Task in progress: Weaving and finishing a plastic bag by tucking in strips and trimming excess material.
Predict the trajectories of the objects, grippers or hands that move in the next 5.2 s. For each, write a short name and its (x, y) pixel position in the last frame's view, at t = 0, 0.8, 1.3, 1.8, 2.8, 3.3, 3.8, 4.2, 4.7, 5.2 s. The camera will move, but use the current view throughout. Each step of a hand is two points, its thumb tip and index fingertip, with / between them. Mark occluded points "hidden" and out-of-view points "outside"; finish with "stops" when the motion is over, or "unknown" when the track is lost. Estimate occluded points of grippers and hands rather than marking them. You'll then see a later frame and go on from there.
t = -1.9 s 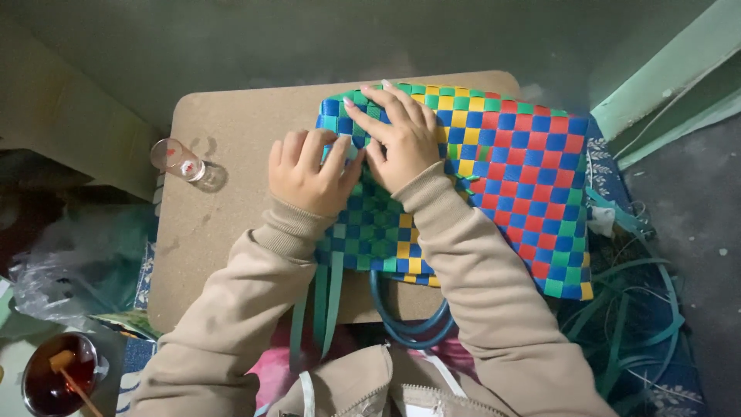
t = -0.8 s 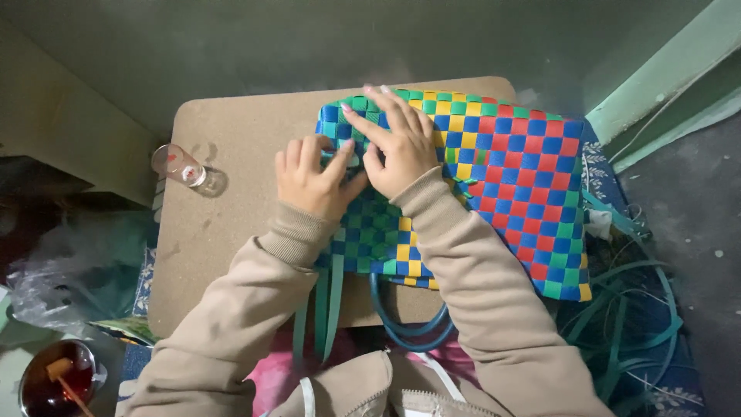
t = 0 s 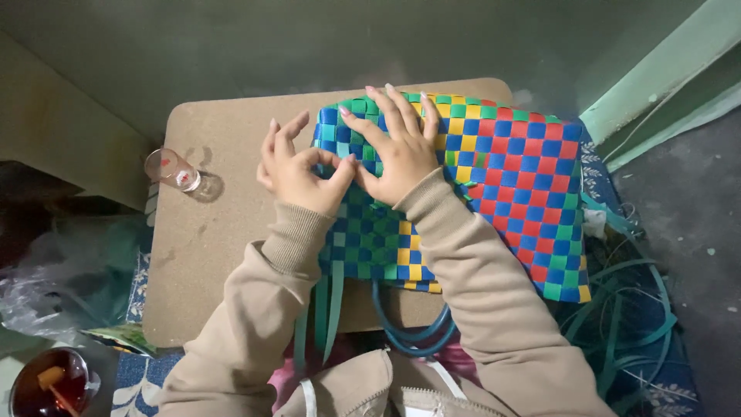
multicolored woven plastic bag: (452, 192) (449, 193) (448, 194) (447, 197) (432, 205) (427, 210) (426, 211) (429, 207) (424, 206) (421, 208)
pale turquoise plastic strip: (338, 277) (335, 278) (336, 278) (334, 277) (333, 286) (330, 293) (333, 295) (340, 287) stops
left hand: (350, 159)/(339, 173) (351, 147)/(328, 150) (358, 121)/(352, 115) (361, 93)/(351, 93) (346, 337)/(313, 354) (330, 333)/(340, 359) (336, 354)/(346, 370) (341, 366)/(327, 387) (312, 398)/(323, 388) outside
right hand: (355, 165)/(341, 114) (355, 165)/(351, 106) (354, 167)/(359, 95) (350, 167)/(358, 97) (354, 147)/(342, 110) (359, 145)/(334, 111) (354, 146)/(330, 116) (366, 146)/(358, 91) (357, 148)/(331, 114) (349, 149)/(330, 116)

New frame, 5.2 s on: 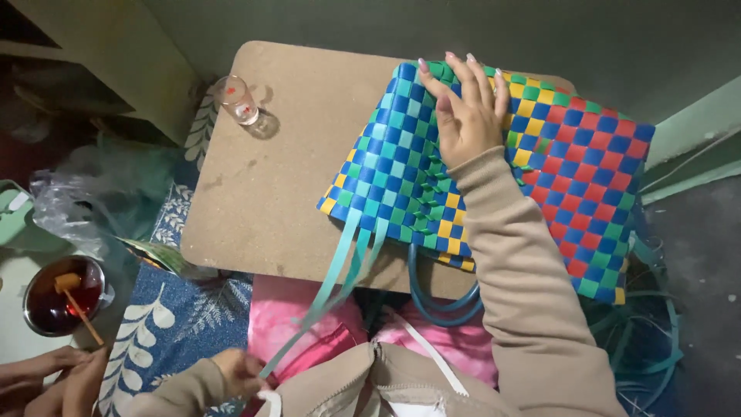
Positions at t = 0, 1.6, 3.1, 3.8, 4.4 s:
multicolored woven plastic bag: (492, 176) (497, 164) (488, 155) (488, 156) (500, 156)
light blue plastic strip: hidden hidden hidden (620, 366) (679, 368)
left hand: (269, 392)/(270, 394) (231, 399)/(235, 405) (413, 178)/(409, 53) (410, 175)/(402, 52) (418, 169)/(411, 57)
right hand: (441, 102)/(422, 72) (450, 82)/(420, 51) (610, 356)/(608, 348) (638, 345)/(637, 347) (721, 333)/(714, 326)

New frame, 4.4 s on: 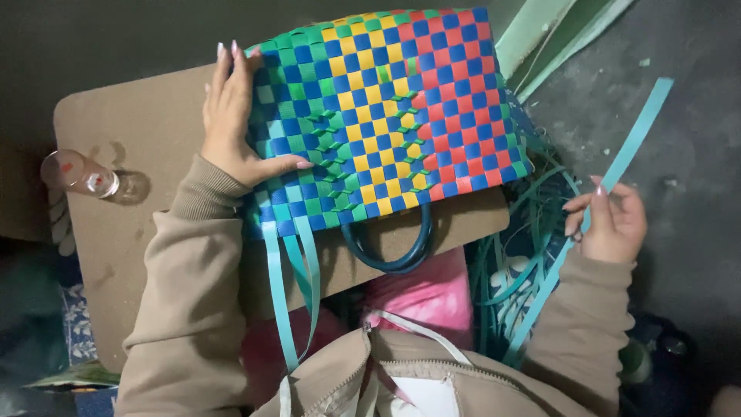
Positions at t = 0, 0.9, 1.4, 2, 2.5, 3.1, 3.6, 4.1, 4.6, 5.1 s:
multicolored woven plastic bag: (376, 118) (372, 122) (370, 118) (375, 123) (367, 102) (374, 105) (361, 136) stops
light blue plastic strip: (582, 226) (457, 209) (523, 175) hidden hidden hidden hidden hidden hidden hidden
teal plastic strip: hidden hidden hidden hidden hidden (524, 91) (556, 157) (367, 250) (157, 166) (175, 201)
left hand: (309, 163)/(243, 55) (211, 122)/(177, 53) (219, 119)/(193, 53) (227, 120)/(204, 51) (233, 111)/(217, 43) (231, 113)/(224, 39) (277, 158)/(250, 90) (313, 209)/(307, 210) outside outside
right hand: (598, 186)/(592, 182) (455, 214)/(463, 189) (525, 179)/(528, 167) (521, 200)/(539, 189) (491, 94)/(494, 90) (524, 112)/(526, 106) (556, 155)/(559, 152) (373, 267)/(369, 265) (421, 175)/(416, 168) (411, 195)/(418, 157)

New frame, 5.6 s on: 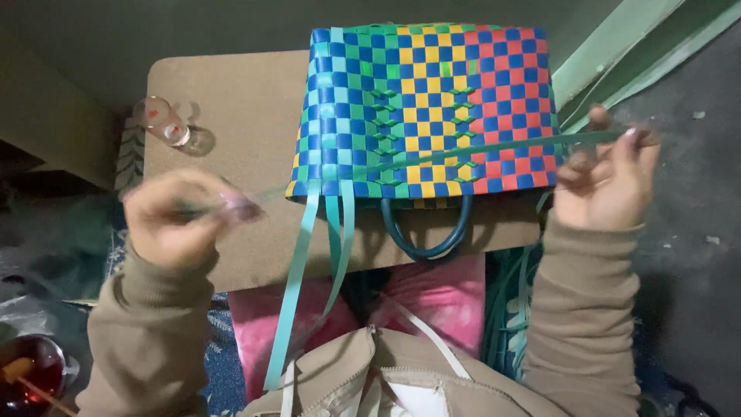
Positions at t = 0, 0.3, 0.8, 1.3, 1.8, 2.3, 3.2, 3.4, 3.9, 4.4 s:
teal plastic strip: (388, 167) (462, 239) (364, 311) (358, 216) (342, 314) (343, 317) (360, 315) (365, 311) stops
left hand: (235, 209)/(233, 210) (355, 325)/(358, 316) (383, 244)/(380, 234) (353, 232)/(355, 240) (356, 224)/(358, 242) (358, 227)/(359, 243) (364, 208)/(366, 219) (363, 204)/(367, 213) (362, 218)/(368, 227) (367, 218)/(375, 229)
right hand: (626, 133)/(623, 131) (627, 122)/(619, 92) (383, 211)/(366, 212) (371, 209)/(362, 177) (366, 197)/(363, 175) (367, 198)/(364, 175) (367, 198)/(366, 176) (368, 197)/(367, 176) (369, 199)/(366, 177) (371, 200)/(360, 177)

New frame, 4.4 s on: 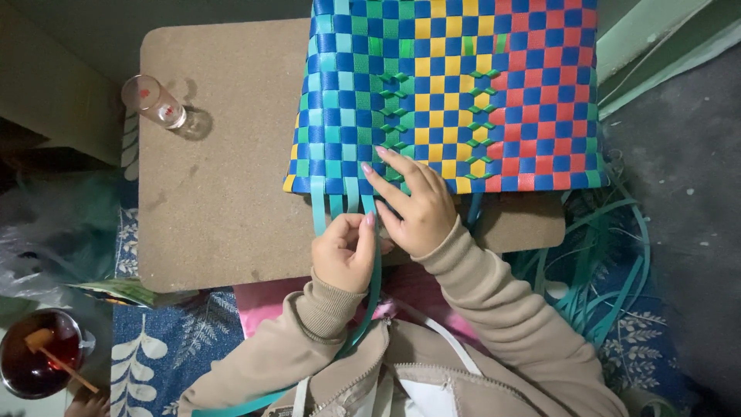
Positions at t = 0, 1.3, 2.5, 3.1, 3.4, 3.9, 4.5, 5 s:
teal plastic strip: (364, 324) (323, 321) (323, 321) (334, 319) (379, 307) (394, 315) (392, 326) (397, 329)
left hand: (369, 217)/(377, 228) (369, 130)/(333, 39) (362, 129)/(348, 59) (360, 128)/(347, 59) (360, 144)/(361, 103) (357, 134)/(346, 150) (362, 158)/(352, 142) (367, 166)/(353, 143)
right hand: (375, 195)/(362, 171) (364, 219)/(363, 176) (372, 221)/(378, 205) (365, 208)/(382, 192) (374, 205)/(381, 192) (375, 209)/(373, 198) (375, 214)/(365, 176) (344, 218)/(364, 174)

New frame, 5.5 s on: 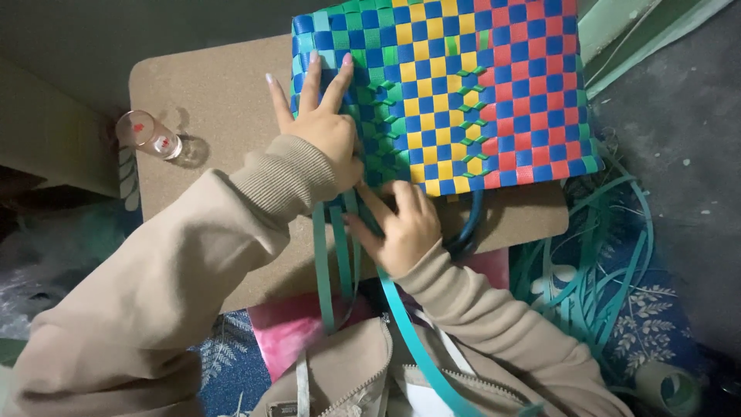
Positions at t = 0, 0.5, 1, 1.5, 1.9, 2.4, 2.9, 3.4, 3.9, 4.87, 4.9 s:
teal plastic strip: (408, 330) (434, 343) (430, 336) (427, 336) (433, 335) (430, 334) (434, 339) (397, 339) (422, 303) (408, 293) (409, 293)
left hand: (354, 168)/(345, 153) (359, 161)/(351, 159) (360, 164)/(352, 162) (359, 168)/(349, 156) (358, 165)/(353, 161) (353, 158)/(350, 163) (354, 177)/(355, 146) (367, 177)/(352, 173) (369, 157)/(356, 140) (361, 196)/(349, 182) (365, 199)/(351, 180)
right hand: (351, 217)/(359, 183) (377, 224)/(359, 211) (375, 210)/(362, 205) (374, 204)/(365, 191) (381, 204)/(360, 195) (372, 202)/(371, 198) (379, 217)/(379, 153) (367, 197)/(373, 155) (374, 198)/(375, 156) (399, 151)/(383, 78) (394, 128)/(382, 48)

